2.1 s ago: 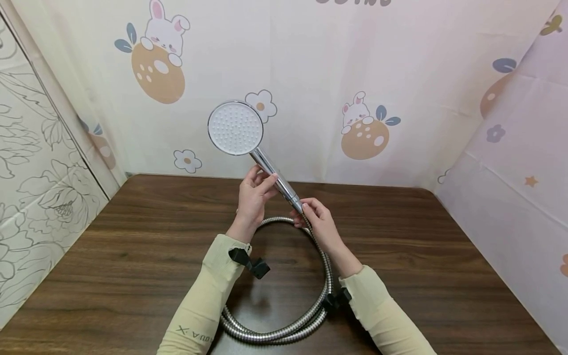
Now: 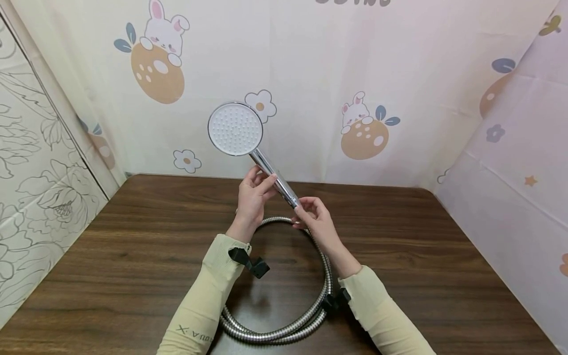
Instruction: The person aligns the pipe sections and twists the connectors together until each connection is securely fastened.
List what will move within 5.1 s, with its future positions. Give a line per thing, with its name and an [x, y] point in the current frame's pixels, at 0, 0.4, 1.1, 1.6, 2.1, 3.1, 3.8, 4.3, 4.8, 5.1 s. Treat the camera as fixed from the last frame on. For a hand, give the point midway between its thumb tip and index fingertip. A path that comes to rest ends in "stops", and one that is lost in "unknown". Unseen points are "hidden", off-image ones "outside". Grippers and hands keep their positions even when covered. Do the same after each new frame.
chrome shower head: [248, 146] [249, 146] [250, 146] [252, 146] [253, 146] [251, 152] [251, 155] [253, 156] [256, 157] [258, 158]

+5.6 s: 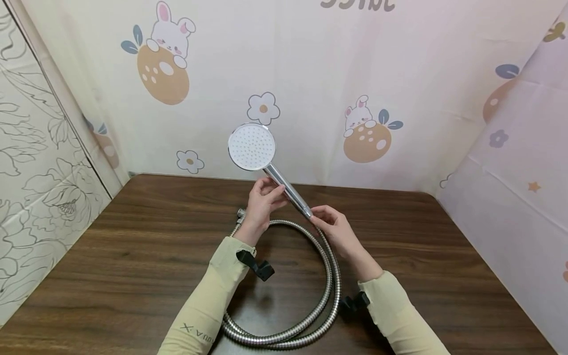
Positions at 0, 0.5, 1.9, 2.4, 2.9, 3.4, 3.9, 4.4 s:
chrome shower head: [264, 163] [266, 166] [269, 176] [270, 180] [270, 184] [270, 188] [270, 192] [270, 195]
left hand: [288, 184] [291, 188] [292, 197] [293, 199] [294, 203] [295, 207] [297, 211] [297, 214]
right hand: [319, 216] [320, 219] [322, 225] [323, 228] [323, 229] stops

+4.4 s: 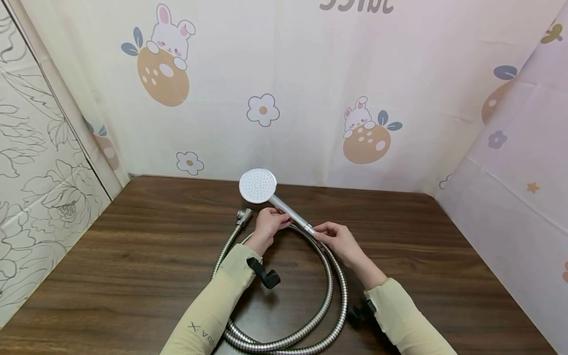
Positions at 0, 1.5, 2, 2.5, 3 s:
left hand: [297, 215] [294, 218] [293, 218] [294, 218] [288, 224]

